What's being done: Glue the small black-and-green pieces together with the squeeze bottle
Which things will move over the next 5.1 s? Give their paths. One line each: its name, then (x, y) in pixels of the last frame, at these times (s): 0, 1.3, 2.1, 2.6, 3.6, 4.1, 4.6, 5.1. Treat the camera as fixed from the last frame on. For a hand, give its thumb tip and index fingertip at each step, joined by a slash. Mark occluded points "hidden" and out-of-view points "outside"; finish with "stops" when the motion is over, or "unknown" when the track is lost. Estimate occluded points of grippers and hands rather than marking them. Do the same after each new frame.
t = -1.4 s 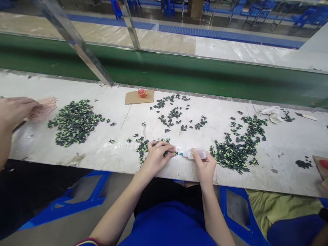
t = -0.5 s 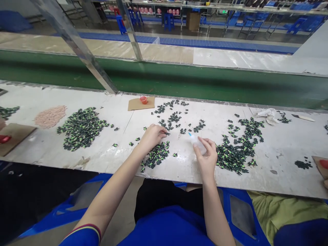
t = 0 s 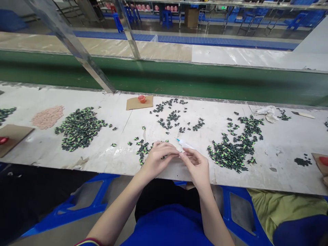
clear squeeze glue bottle with blue tip: (187, 147) (187, 147) (187, 147) (187, 147) (208, 154) (199, 156) stops
small black-and-green piece: hidden (181, 162) (188, 169) (193, 168) hidden hidden hidden hidden
small black piece: (180, 154) (183, 162) (189, 168) (194, 168) hidden hidden hidden hidden
left hand: (176, 152)/(179, 154) (175, 159)/(183, 161) (182, 164)/(189, 167) (186, 168)/(194, 164) (177, 150)/(179, 150) (177, 155)/(180, 148) stops
right hand: (181, 153)/(182, 150) (182, 163)/(183, 164) (187, 169)/(196, 164) (196, 169)/(196, 165) (202, 152)/(207, 150) (199, 151)/(198, 158) (195, 151)/(196, 156) (196, 150)/(196, 157)

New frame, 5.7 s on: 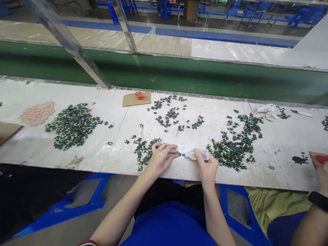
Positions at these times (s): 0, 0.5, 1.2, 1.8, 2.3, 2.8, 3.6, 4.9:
clear squeeze glue bottle with blue tip: (196, 154) (206, 155) (198, 141) (193, 138) stops
small black-and-green piece: (179, 154) (179, 154) (179, 154) (180, 155) (180, 155) (183, 157) (185, 159) (183, 168)
small black piece: hidden hidden (167, 131) (183, 152) (183, 156) (185, 157) (186, 159) (184, 168)
left hand: (176, 153)/(178, 149) (176, 154)/(179, 149) (165, 131)/(168, 134) (180, 152)/(183, 153) (175, 152)/(179, 153) (180, 157)/(184, 155) (183, 161)/(186, 159) (179, 168)/(183, 167)
right hand: (195, 149)/(195, 156) (205, 150)/(204, 152) (189, 141)/(203, 135) (183, 154)/(184, 154) (184, 156)/(184, 157) (185, 159)/(184, 158) (188, 162)/(186, 163) (184, 168)/(184, 168)

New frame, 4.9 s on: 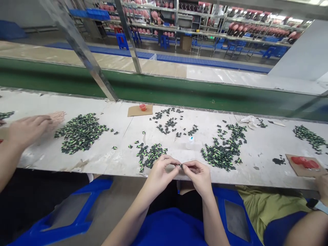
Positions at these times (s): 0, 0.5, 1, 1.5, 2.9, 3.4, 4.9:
clear squeeze glue bottle with blue tip: (189, 142) (189, 142) (189, 142) (189, 142) (203, 155) (193, 156) (192, 154)
small black-and-green piece: (181, 166) (184, 175) (169, 189) (168, 183) hidden hidden hidden
small black piece: (182, 166) (185, 175) (170, 190) (169, 184) hidden hidden hidden
left hand: (178, 166)/(181, 166) (176, 170)/(185, 171) (156, 185)/(169, 189) (160, 180)/(169, 184) (174, 158)/(179, 154) stops
right hand: (182, 166)/(182, 167) (184, 178)/(187, 167) (167, 190)/(174, 178) (168, 185)/(166, 176) (198, 156)/(201, 153) (193, 152)/(193, 158) (192, 151)/(193, 159)

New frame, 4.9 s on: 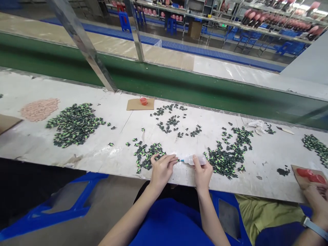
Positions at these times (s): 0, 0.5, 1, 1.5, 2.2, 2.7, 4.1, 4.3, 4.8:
clear squeeze glue bottle with blue tip: (194, 161) (204, 160) (181, 143) (182, 145) stops
small black-and-green piece: (178, 160) (178, 160) (178, 160) (179, 160) (184, 160) (184, 166) (184, 170) (183, 172) hidden
small black piece: hidden hidden hidden (188, 133) (187, 160) (186, 166) (185, 170) (184, 172) hidden
left hand: (174, 158)/(177, 158) (174, 157)/(178, 159) (174, 159)/(178, 158) (175, 160)/(179, 159) (180, 160)/(185, 158) (179, 165)/(187, 165) (181, 172)/(186, 173) (180, 174)/(184, 165) (151, 144)/(164, 146)
right hand: (193, 156)/(194, 163) (204, 157)/(201, 161) (176, 148)/(185, 142) (187, 136)/(185, 134) (190, 164)/(187, 160) (187, 168)/(187, 170) (183, 174)/(184, 167) (186, 174)/(182, 171) (194, 153)/(198, 145)

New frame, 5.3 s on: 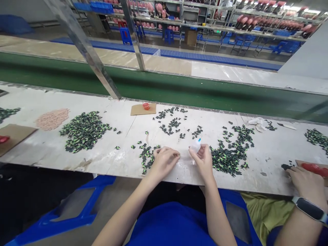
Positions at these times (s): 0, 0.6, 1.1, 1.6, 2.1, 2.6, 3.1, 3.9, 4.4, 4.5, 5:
clear squeeze glue bottle with blue tip: (195, 148) (202, 155) (196, 158) (194, 158) (194, 159) (195, 159) (199, 158) (198, 146) stops
small black piece: hidden hidden hidden hidden hidden hidden hidden (183, 137) (185, 139) (187, 153) (190, 158)
left hand: (177, 156)/(179, 156) (176, 157)/(178, 155) (175, 157)/(178, 155) (175, 157)/(177, 156) (174, 157)/(177, 156) (174, 157)/(177, 156) (174, 157)/(177, 157) (181, 138)/(183, 139) (185, 141)/(186, 143) (186, 148)/(187, 151) (178, 157)/(180, 154)
right hand: (190, 150)/(194, 147) (196, 155)/(202, 151) (195, 154)/(196, 161) (192, 155)/(194, 161) (193, 155)/(194, 161) (193, 155)/(195, 162) (199, 154)/(201, 161) (195, 152)/(208, 144) (190, 158)/(192, 153) (187, 158)/(191, 152) (189, 157)/(188, 155)

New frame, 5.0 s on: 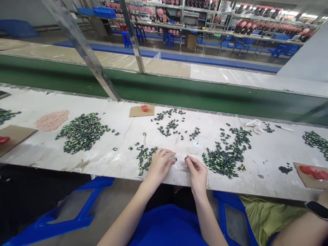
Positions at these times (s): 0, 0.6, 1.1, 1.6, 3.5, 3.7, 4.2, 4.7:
clear squeeze glue bottle with blue tip: (194, 148) (194, 148) (194, 148) (194, 148) (198, 162) (197, 162) (195, 162) (195, 159)
small black-and-green piece: (175, 159) (178, 162) (181, 164) (182, 170) hidden hidden hidden hidden
small black piece: (186, 159) (180, 161) (182, 163) (183, 169) hidden hidden hidden hidden
left hand: (174, 159)/(177, 156) (173, 159)/(179, 161) (178, 165)/(182, 163) (180, 171)/(184, 169) (175, 161)/(178, 155) (176, 161)/(179, 154) (176, 160)/(179, 157) (176, 161)/(178, 157)
right hand: (186, 159)/(185, 157) (181, 161)/(180, 161) (183, 167)/(181, 168) (185, 174)/(181, 175) (194, 162)/(196, 162) unknown

